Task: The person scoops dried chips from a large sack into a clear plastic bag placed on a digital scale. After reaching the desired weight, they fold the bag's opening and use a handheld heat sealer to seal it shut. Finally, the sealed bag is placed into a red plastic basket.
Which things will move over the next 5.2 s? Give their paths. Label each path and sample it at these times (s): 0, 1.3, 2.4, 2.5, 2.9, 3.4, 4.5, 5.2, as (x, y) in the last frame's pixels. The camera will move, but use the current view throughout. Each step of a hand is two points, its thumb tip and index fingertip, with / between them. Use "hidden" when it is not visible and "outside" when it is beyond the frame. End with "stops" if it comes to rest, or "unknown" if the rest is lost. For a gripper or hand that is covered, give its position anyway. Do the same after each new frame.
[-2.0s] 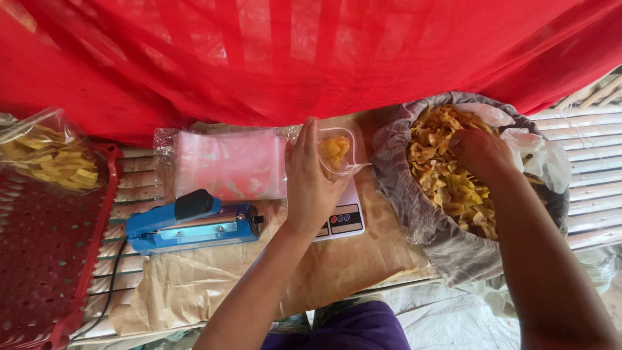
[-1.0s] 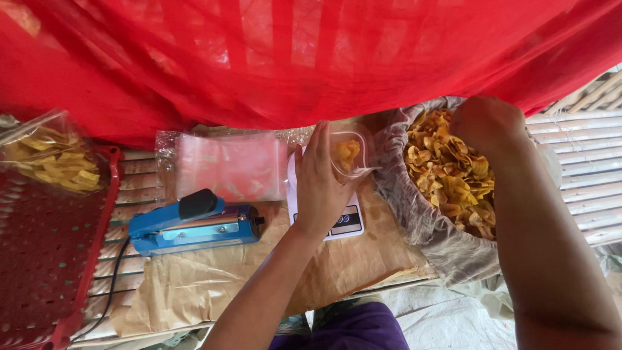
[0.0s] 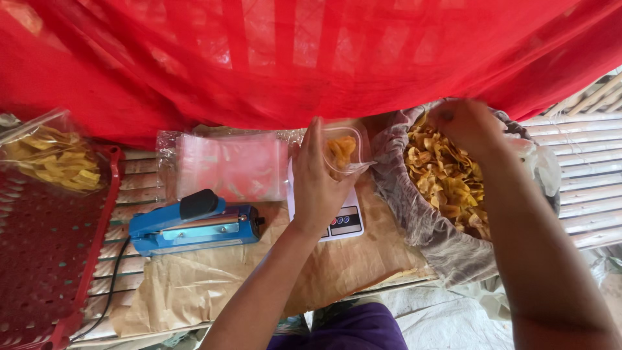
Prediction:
round yellow dried chip: hidden hidden (419, 115) (401, 112) hidden hidden hidden hidden
left hand: (363, 168)/(317, 120) (372, 174)/(329, 123) (362, 168)/(317, 122) (364, 167)/(317, 122) (362, 165)/(311, 120) (358, 163)/(303, 116) (335, 166)/(288, 120) (312, 158)/(310, 156)
right hand: (432, 119)/(431, 115) (390, 118)/(388, 111) (429, 108)/(426, 105) (413, 106)/(411, 99) (417, 109)/(417, 101) (454, 177)/(461, 170) (367, 147)/(359, 142) (388, 130)/(382, 122)

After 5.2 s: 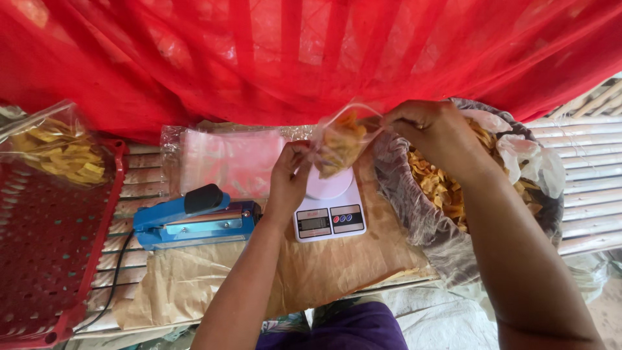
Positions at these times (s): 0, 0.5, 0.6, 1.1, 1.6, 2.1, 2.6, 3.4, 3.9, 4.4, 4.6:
clear zip bag of chips: (341, 142) (334, 147) (334, 147) (333, 146) (332, 145) (331, 144) (333, 145) (333, 159) (339, 155) (316, 161) (320, 161)
long yellow dried chip: hidden hidden hidden hidden hidden (477, 177) (447, 156) (330, 136) hidden hidden hidden
left hand: (313, 156)/(311, 154) (309, 153)/(310, 150) (310, 154)/(310, 150) (308, 154)/(308, 149) (308, 153)/(307, 149) (307, 154)/(306, 149) (310, 156)/(307, 146) (315, 160)/(316, 151) (309, 162)/(310, 153) (288, 174)/(286, 168) (291, 172)/(290, 165)
right hand: (390, 129)/(383, 121) (379, 134)/(363, 117) (388, 132)/(374, 107) (475, 206)/(508, 187) (486, 178)/(485, 166) (483, 175)/(485, 163) (471, 150)/(471, 135) (338, 132)/(332, 126) (410, 115)/(397, 102) (471, 196)/(489, 187) (463, 187)/(473, 180)

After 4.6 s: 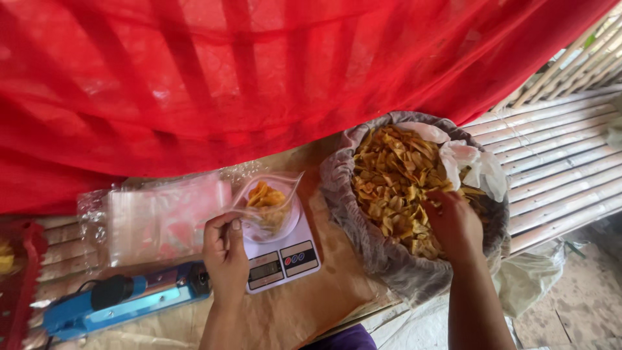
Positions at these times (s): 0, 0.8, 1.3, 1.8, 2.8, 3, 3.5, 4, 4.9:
clear zip bag of chips: (267, 205) (281, 200) (277, 201) (280, 201) (280, 198) (277, 201) (268, 207) (271, 204) (277, 203)
long yellow dried chip: hidden hidden hidden (439, 202) (427, 178) (378, 159) hidden hidden hidden
left hand: (237, 224)/(235, 215) (254, 219)/(253, 208) (244, 218)/(240, 207) (237, 217)/(234, 206) (240, 219)/(237, 208) (244, 217)/(243, 207) stops
right hand: (421, 205)/(431, 195) (306, 165)/(300, 152) (396, 201)/(407, 177) (438, 189)/(437, 175) (441, 185)/(437, 171) (399, 166)/(396, 149) (296, 185)/(293, 175) (277, 183)/(277, 177) (422, 202)/(415, 191)

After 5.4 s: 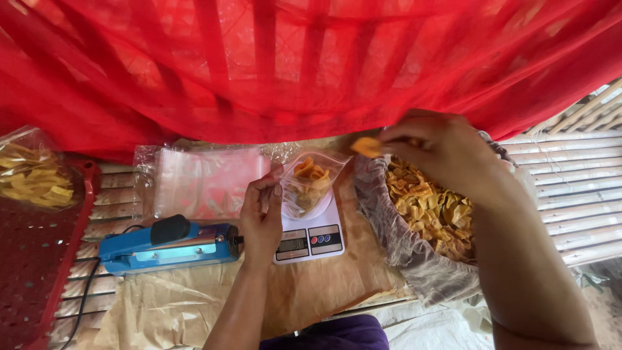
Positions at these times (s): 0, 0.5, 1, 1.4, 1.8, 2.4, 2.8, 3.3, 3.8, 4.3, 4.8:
right hand: (392, 149)/(386, 138) (318, 165)/(316, 159) (438, 189)/(437, 175) (433, 183)/(433, 178) (374, 141)/(367, 134) (412, 192)/(416, 176) (425, 197)/(428, 182) (444, 186)/(443, 173) (431, 189)/(434, 182) (427, 155)/(428, 149) (358, 153)/(359, 142)

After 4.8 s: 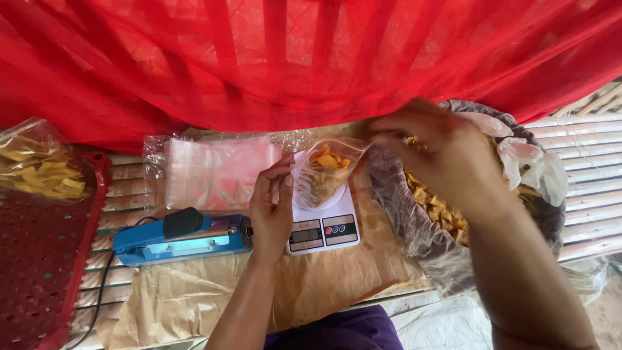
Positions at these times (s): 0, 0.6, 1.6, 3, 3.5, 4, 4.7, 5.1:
right hand: (380, 141)/(381, 130) (471, 170)/(481, 152) (338, 150)/(338, 138) (465, 174)/(465, 167) (471, 167)/(473, 163) (479, 204)/(480, 200) (407, 136)/(405, 125) (490, 204)/(503, 212)

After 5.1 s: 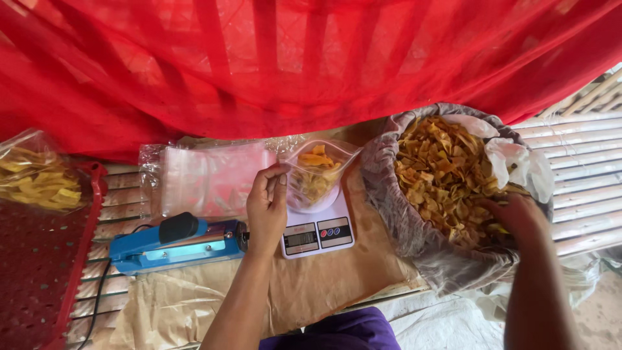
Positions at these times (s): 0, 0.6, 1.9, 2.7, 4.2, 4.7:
left hand: (284, 177)/(285, 170) (284, 179)/(286, 172) (285, 181)/(285, 173) (282, 178)/(282, 170) (296, 174)/(295, 170) (296, 173)/(291, 163)
right hand: (484, 200)/(497, 208) (476, 187)/(476, 179) (435, 156)/(437, 140) (436, 160)/(434, 144) (337, 191)/(314, 155) (348, 178)/(341, 161)

